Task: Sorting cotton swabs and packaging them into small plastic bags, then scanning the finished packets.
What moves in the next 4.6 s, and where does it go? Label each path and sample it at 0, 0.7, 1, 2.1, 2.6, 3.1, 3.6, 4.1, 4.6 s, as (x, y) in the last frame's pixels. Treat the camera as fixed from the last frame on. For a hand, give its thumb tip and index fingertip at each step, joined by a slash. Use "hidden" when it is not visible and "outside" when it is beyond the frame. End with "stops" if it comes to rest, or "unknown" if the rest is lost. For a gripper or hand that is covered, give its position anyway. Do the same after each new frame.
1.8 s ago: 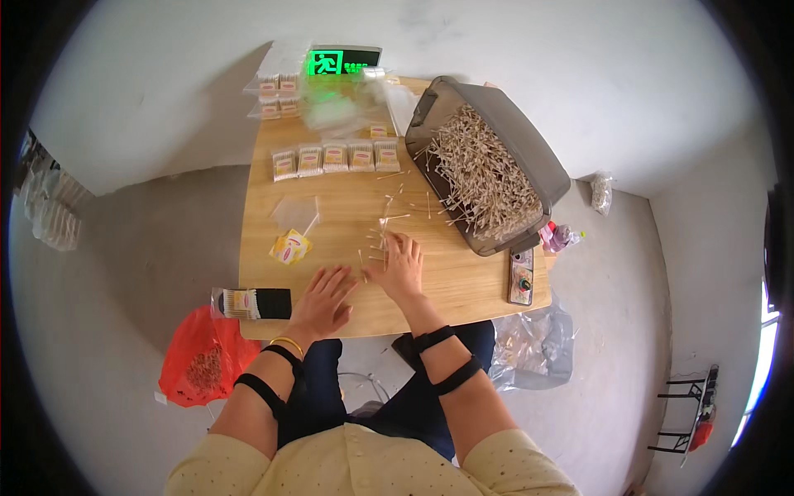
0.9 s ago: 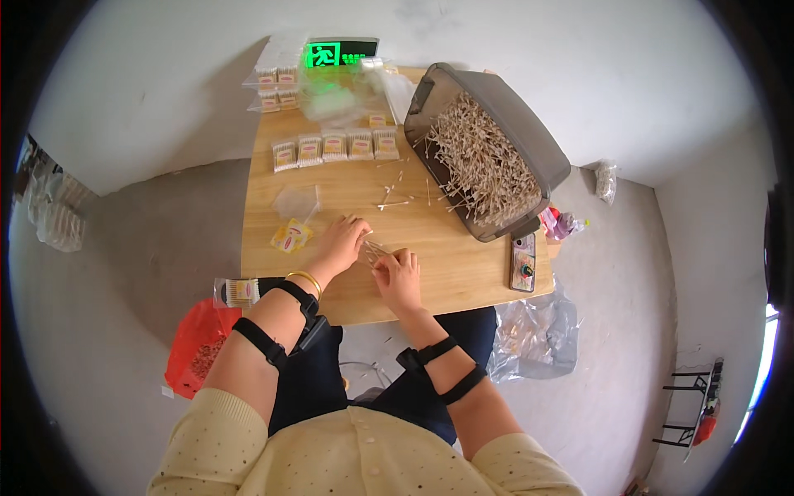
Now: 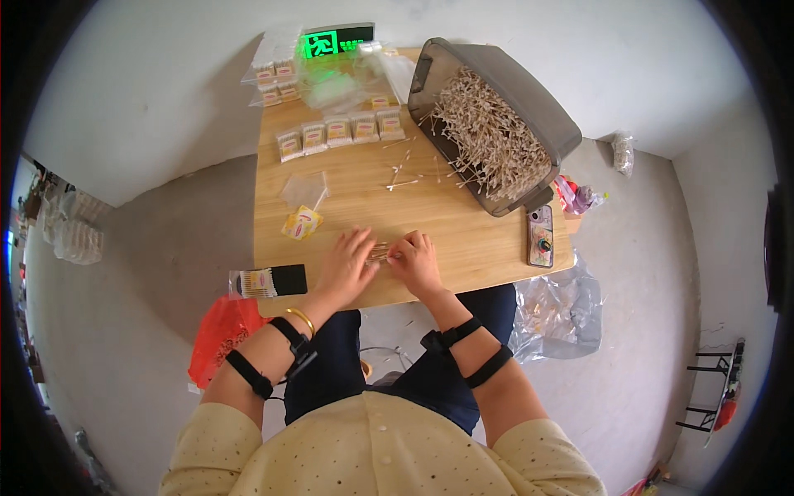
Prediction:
left hand: (375, 267)/(373, 239) (390, 274)/(373, 235) (388, 280)/(372, 240) (389, 283)/(374, 242) (389, 277)/(372, 236) (386, 276)/(364, 233) (386, 281)/(372, 239) (359, 248)/(349, 218) (351, 228)/(354, 214)
right hand: (391, 258)/(393, 252) (392, 256)/(392, 252) (389, 259)/(390, 252) (397, 256)/(402, 251) (396, 239)/(397, 221) (418, 240)/(416, 222) (389, 277)/(398, 238) (402, 278)/(415, 241) (402, 278)/(415, 243)

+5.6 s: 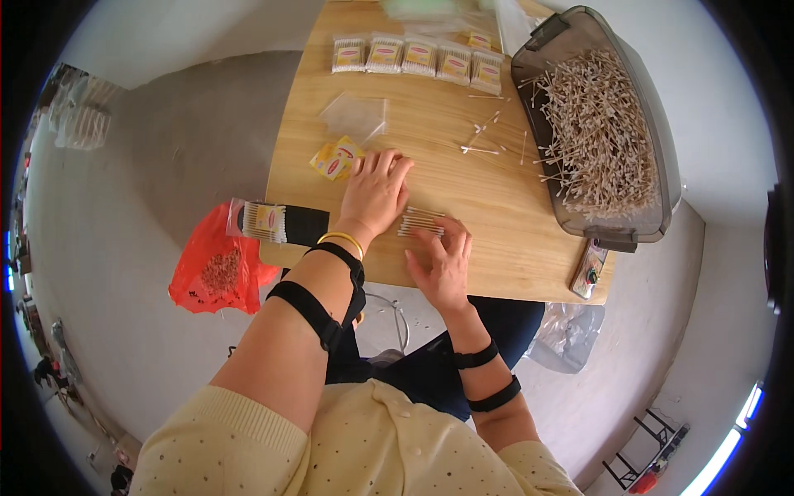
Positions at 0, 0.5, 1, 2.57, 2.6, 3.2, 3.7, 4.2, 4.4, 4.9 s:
single cotton swab: (473, 139) (473, 139) (473, 139) (480, 129) (479, 128) (421, 195) hidden hidden hidden hidden
left hand: (400, 184)/(409, 165) (399, 184)/(411, 164) (401, 186)/(410, 165) (399, 186)/(405, 166) (398, 186)/(404, 167) (399, 186)/(406, 164) (423, 226)/(434, 193) (428, 241)/(429, 190) stops
right hand: (411, 253)/(417, 231) (414, 249)/(421, 224) (416, 243)/(424, 219) (480, 140)/(486, 130) (480, 135)/(487, 125) (427, 196)/(428, 193) (465, 214)/(464, 197) (468, 216)/(475, 195) (454, 206)/(461, 185) (477, 213)/(478, 196)

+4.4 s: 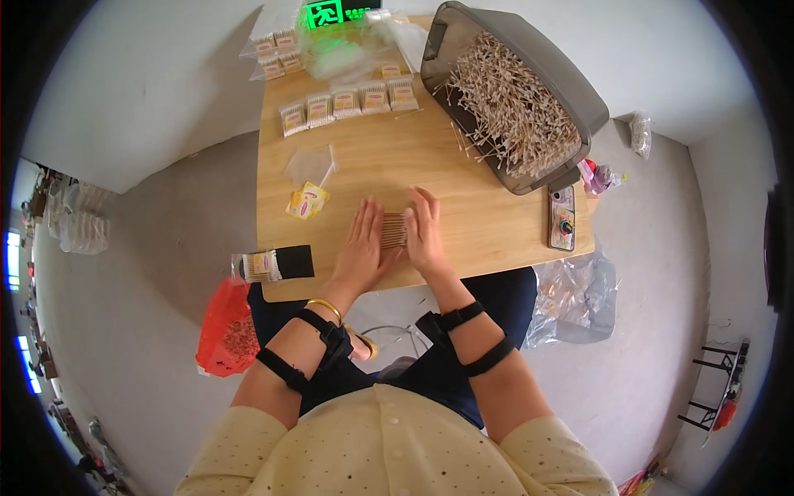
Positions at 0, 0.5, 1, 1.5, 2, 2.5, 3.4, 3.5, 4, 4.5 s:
left hand: (398, 248)/(380, 204) (401, 248)/(385, 208) (398, 255)/(384, 212) (370, 224)/(353, 191) (364, 229)/(357, 194) (356, 231)/(361, 196) (359, 232)/(364, 200) stops
right hand: (410, 210)/(411, 191) (433, 211)/(430, 196) (435, 228)/(432, 213) (419, 254)/(412, 237) (410, 265)/(396, 245) (399, 258)/(389, 241) (402, 244)/(387, 230) (403, 244)/(388, 230) (400, 233)/(390, 223) (404, 224)/(396, 212)

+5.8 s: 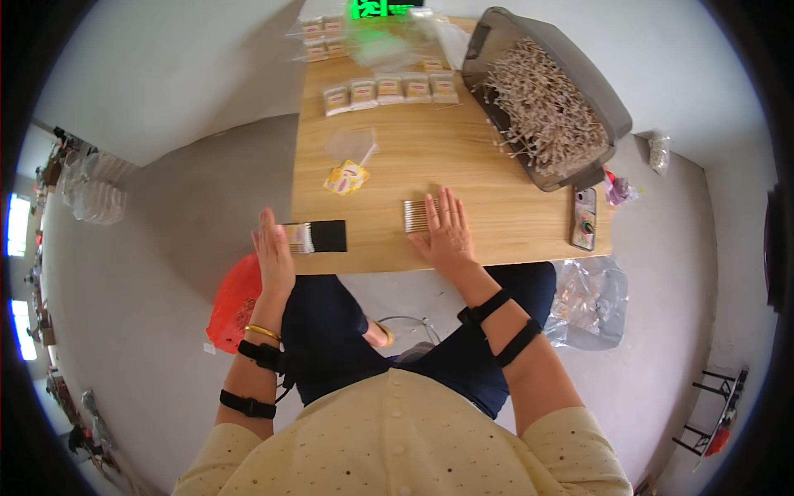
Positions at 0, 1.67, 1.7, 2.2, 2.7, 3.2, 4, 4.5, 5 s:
bunch of cotton swabs: (418, 216) (321, 235) (321, 236) hidden hidden hidden hidden hidden hidden
small labeled plastic bag of cotton swabs: (296, 238) (297, 237) (298, 237) (295, 238) (291, 238) (279, 237) (223, 236) (274, 250) (279, 299)
left hand: (280, 227)/(267, 208) (269, 217)/(282, 236) (272, 216)/(284, 236) (272, 217)/(286, 229) (290, 233)/(292, 230) (289, 231)/(289, 228) (229, 235)/(237, 223) (294, 255)/(298, 227) (299, 288)/(300, 256)
right hand: (409, 234)/(431, 194) (322, 256)/(339, 210) (321, 257)/(338, 211) (303, 259)/(314, 215) (304, 250)/(310, 225) (303, 253)/(294, 242) (257, 243)/(259, 240) (314, 233)/(319, 217) (340, 268)/(338, 253)

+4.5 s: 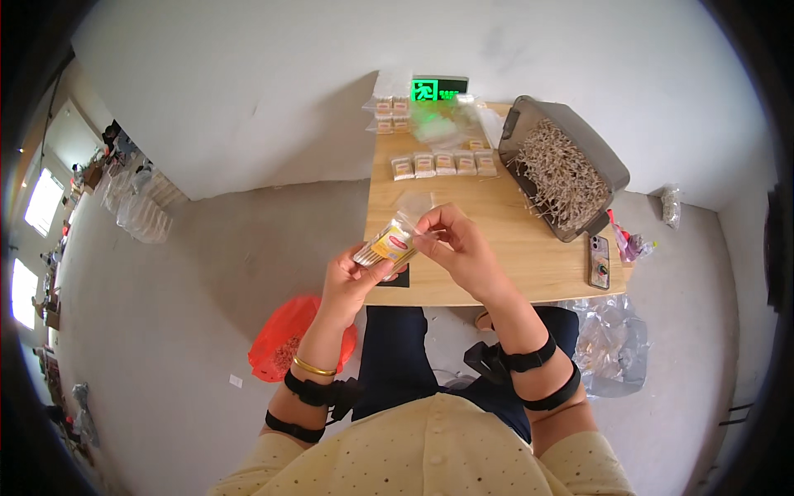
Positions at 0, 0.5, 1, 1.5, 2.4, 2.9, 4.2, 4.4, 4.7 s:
small labeled plastic bag of cotton swabs: (388, 244) (400, 256) (406, 261) (431, 276) (469, 280) (474, 269) (458, 283) (466, 279) (476, 285)
left hand: (390, 261)/(391, 246) (401, 275)/(399, 258) (407, 283)/(405, 265) (424, 281)/(417, 244) (464, 267)/(462, 259) (461, 257)/(465, 253) (462, 293)/(461, 283) (464, 289)/(461, 282) (473, 276)/(474, 277)
right hand: (413, 241)/(416, 232) (437, 257)/(437, 247) (437, 266)/(435, 256) (448, 267)/(450, 257) (490, 262)/(482, 255) (492, 256)/(486, 255) (465, 279)/(473, 283) (475, 274)/(482, 279) (489, 264)/(491, 271)

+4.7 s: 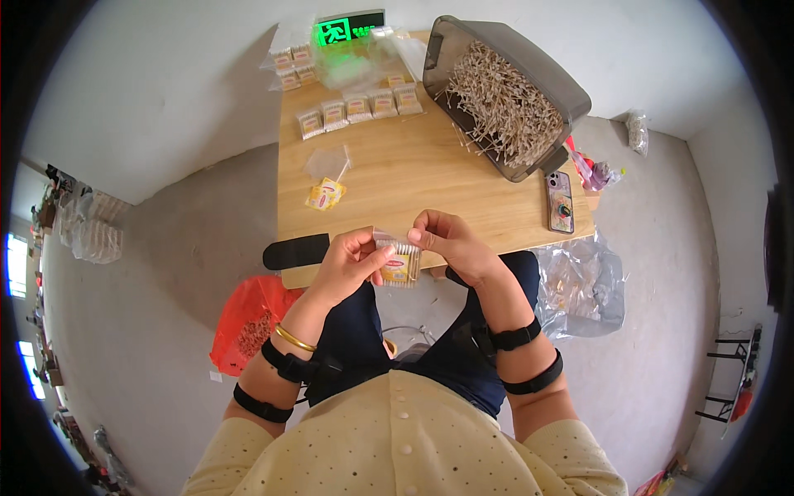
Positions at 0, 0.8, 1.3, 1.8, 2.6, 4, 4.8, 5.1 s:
small labeled plastic bag of cotton swabs: (397, 259) (394, 278) (410, 283) (401, 243) (445, 217) (359, 251) (284, 146) (295, 129)
left hand: (391, 249)/(396, 247) (413, 288)/(406, 270) (413, 300)/(417, 276) (381, 230)/(396, 233) (328, 239)/(335, 237) (353, 282)/(317, 223) (285, 152)/(285, 155) (297, 136)/(292, 136)
right hand: (408, 233)/(414, 239) (403, 276)/(413, 262) (418, 254)/(432, 255) (437, 213)/(428, 243) (446, 195)/(456, 207) (392, 259)/(388, 249) (417, 214)/(420, 201) (421, 218)/(424, 203)

